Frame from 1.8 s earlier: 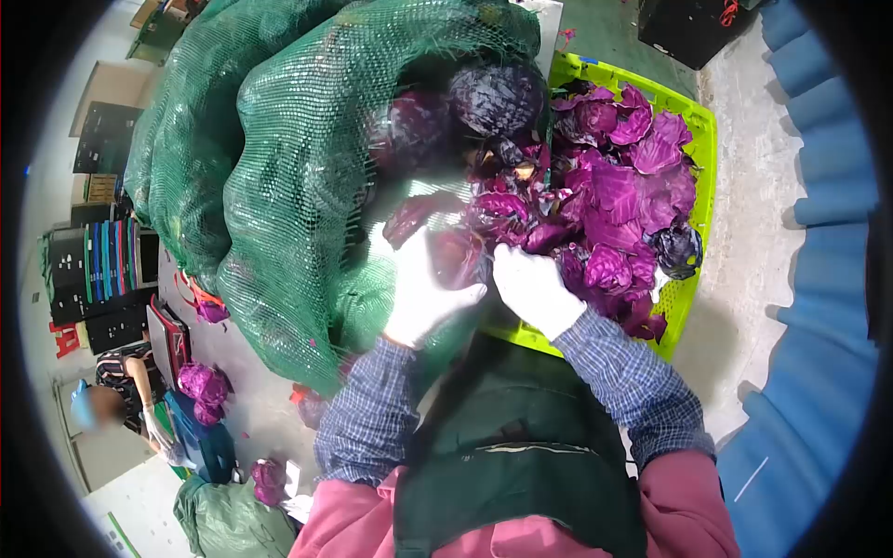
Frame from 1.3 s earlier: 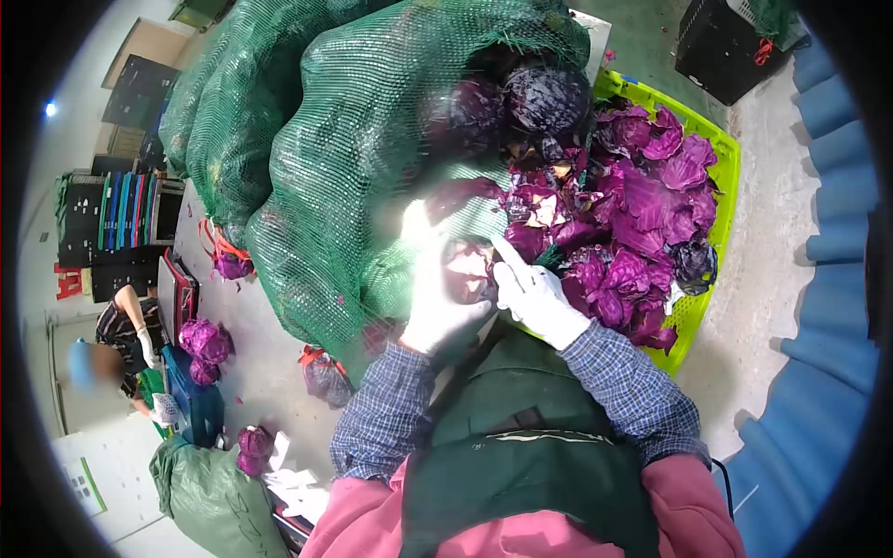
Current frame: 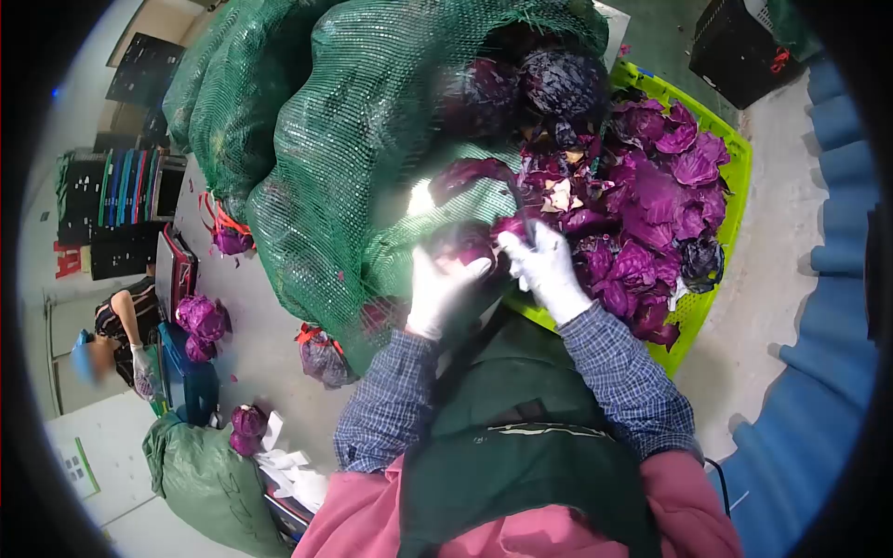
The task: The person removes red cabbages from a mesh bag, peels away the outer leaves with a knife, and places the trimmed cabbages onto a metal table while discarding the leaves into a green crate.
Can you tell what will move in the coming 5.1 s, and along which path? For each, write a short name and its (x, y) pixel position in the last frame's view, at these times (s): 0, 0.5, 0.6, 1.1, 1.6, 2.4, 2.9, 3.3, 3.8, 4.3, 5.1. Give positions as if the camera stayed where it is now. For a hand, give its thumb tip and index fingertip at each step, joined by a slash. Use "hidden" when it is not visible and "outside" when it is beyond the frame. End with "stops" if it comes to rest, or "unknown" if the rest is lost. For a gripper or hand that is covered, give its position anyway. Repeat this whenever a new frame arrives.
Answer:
red cabbage: (467, 254) (494, 236) (498, 235) (475, 243) (511, 233) (484, 230) (492, 236) (499, 242) (494, 238) (508, 245) (509, 248)
knife with curved blade: (522, 212) (510, 228) (514, 209) (527, 212) (540, 214) (601, 248) (539, 236) (547, 239) (596, 218) (523, 209) (541, 177)
left hand: (489, 263)/(437, 227) (516, 257)/(487, 208) (517, 256)/(488, 208) (489, 260)/(459, 213) (522, 267)/(477, 206) (486, 243)/(466, 202) (500, 244)/(480, 207) (522, 261)/(478, 213) (473, 237)/(482, 207) (511, 276)/(499, 199) (524, 274)/(481, 215)
right hand: (515, 231)/(520, 227) (520, 247)/(521, 218) (521, 232)/(523, 208) (565, 200)/(563, 203) (538, 243)/(535, 225) (584, 273)/(585, 258) (530, 263)/(528, 252) (528, 265)/(531, 259) (580, 253)/(579, 237) (546, 241)/(548, 201) (548, 198)/(554, 185)

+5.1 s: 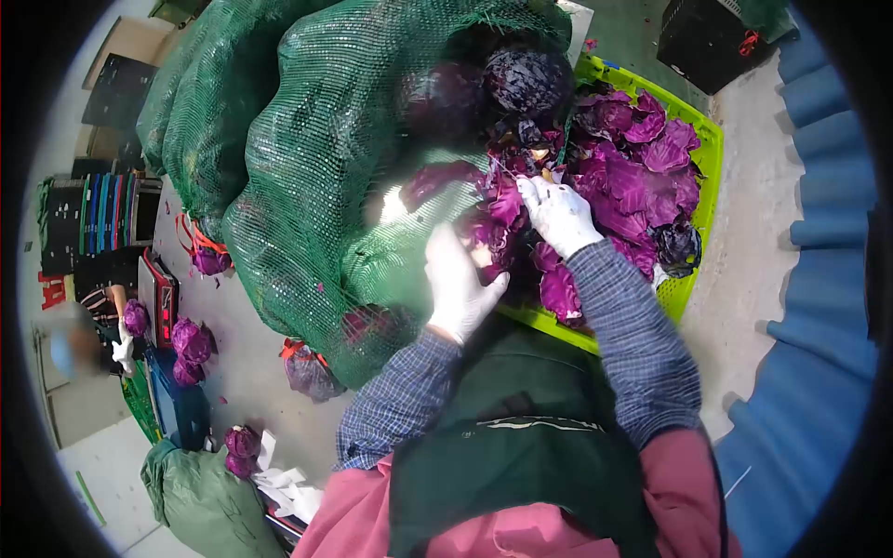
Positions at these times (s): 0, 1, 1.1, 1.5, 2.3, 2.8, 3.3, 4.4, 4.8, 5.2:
knife with curved blade: (511, 176) (504, 218) (518, 212) (505, 223) (521, 277) (524, 276) (517, 242) (533, 235) (500, 262) (518, 232)
left hand: (500, 272)/(453, 218) (504, 270)/(438, 217) (505, 271)/(439, 220) (509, 271)/(447, 222) (504, 269)/(447, 216) (508, 267)/(444, 216) (502, 266)/(443, 215) (514, 291)/(443, 209) (514, 280)/(471, 220) (514, 295)/(458, 231)
right hand: (519, 196)/(525, 182) (509, 245)/(514, 223) (516, 243)/(521, 226) (501, 254)/(517, 232) (534, 288)/(536, 258) (542, 286)/(547, 254) (496, 255)/(515, 236) (500, 272)/(507, 225) (505, 270)/(512, 232) (502, 253)/(517, 225)

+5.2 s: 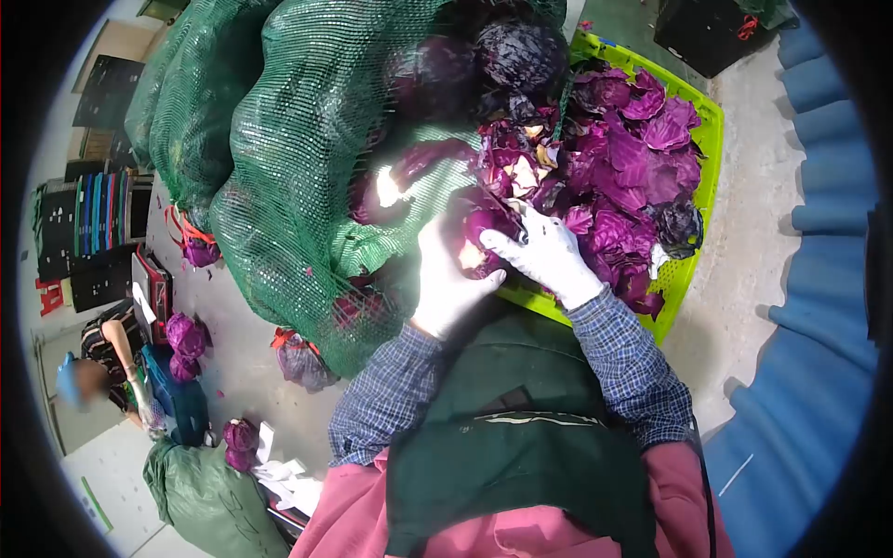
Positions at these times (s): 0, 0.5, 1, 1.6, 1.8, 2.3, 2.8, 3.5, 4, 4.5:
red cabbage: (481, 239) (471, 232) (486, 235) (483, 242) (486, 249) (476, 252) (475, 242) (477, 224) (473, 230) (448, 213)
knife with curved blade: (513, 209) (611, 177) (496, 248) (566, 177) (506, 205) (542, 188) (495, 238) (491, 213) (489, 195) (618, 160)
left hand: (510, 275)/(449, 209) (496, 270)/(436, 196) (507, 265)/(471, 202) (500, 276)/(445, 207) (491, 289)/(459, 202) (496, 285)/(441, 214) (478, 272)/(438, 196) (483, 249)/(459, 213) (483, 267)/(453, 201) (475, 251)/(412, 183)
right hand: (497, 231)/(512, 202) (593, 199)/(617, 177) (508, 254)/(511, 208) (562, 190)/(567, 173) (500, 235)/(513, 211) (535, 212)/(534, 224) (510, 256)/(504, 226) (501, 212)/(507, 177) (485, 220)/(504, 180) (597, 176)/(625, 146)

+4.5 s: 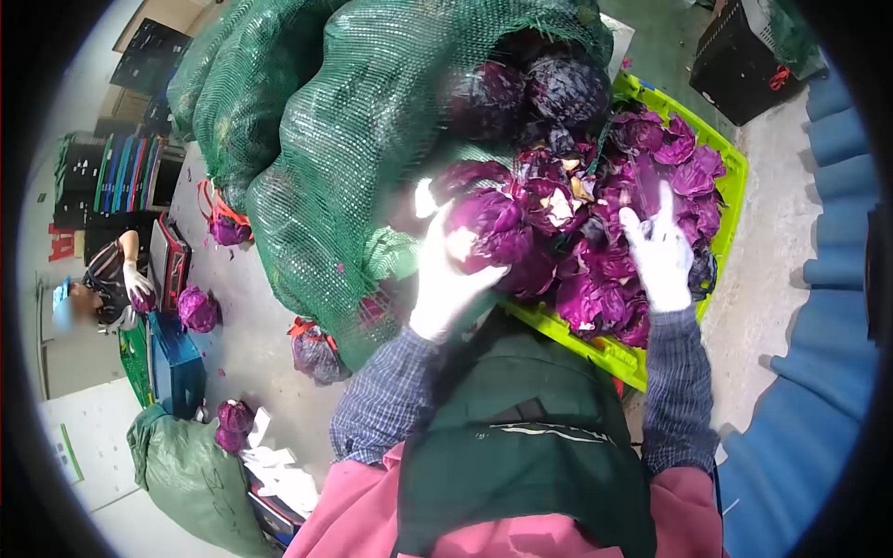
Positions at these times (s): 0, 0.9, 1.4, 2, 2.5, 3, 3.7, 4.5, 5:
red cabbage: (487, 232) (498, 236) (496, 235) (524, 233) (502, 246) (506, 270) (509, 266) (511, 267) (501, 249)
knife with curved blade: (646, 202) hidden hidden (588, 204) (567, 235) (542, 271) (508, 298) (572, 246) (510, 264)
left hand: (507, 271)/(456, 199) (517, 265)/(462, 219) (517, 266)/(463, 217) (507, 261)/(469, 200) (500, 270)/(485, 213) (507, 306)/(492, 225) (520, 304)/(477, 229) (540, 332)/(474, 209) (520, 286)/(484, 228)
right hand: (625, 215)/(654, 189) (589, 263)/(588, 245) (619, 254)/(618, 237) (556, 224)/(546, 200) (564, 246)/(557, 226) (533, 310)/(548, 231) (530, 301)/(533, 255) (561, 274)/(535, 259) (524, 278)/(529, 238)

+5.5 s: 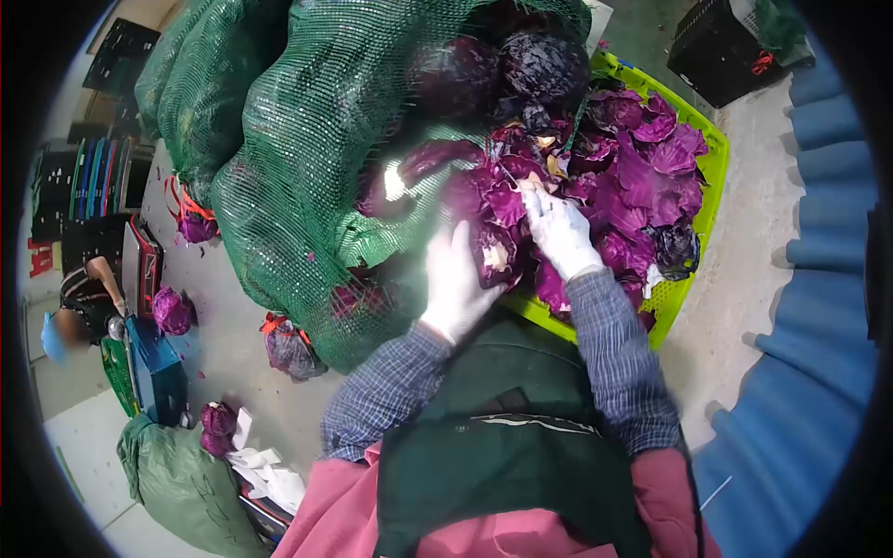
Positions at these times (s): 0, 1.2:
red cabbage: (487, 252) (454, 240)
left hand: (502, 279)/(457, 215) (500, 278)/(409, 211)
right hand: (518, 212)/(520, 193) (598, 254)/(593, 220)

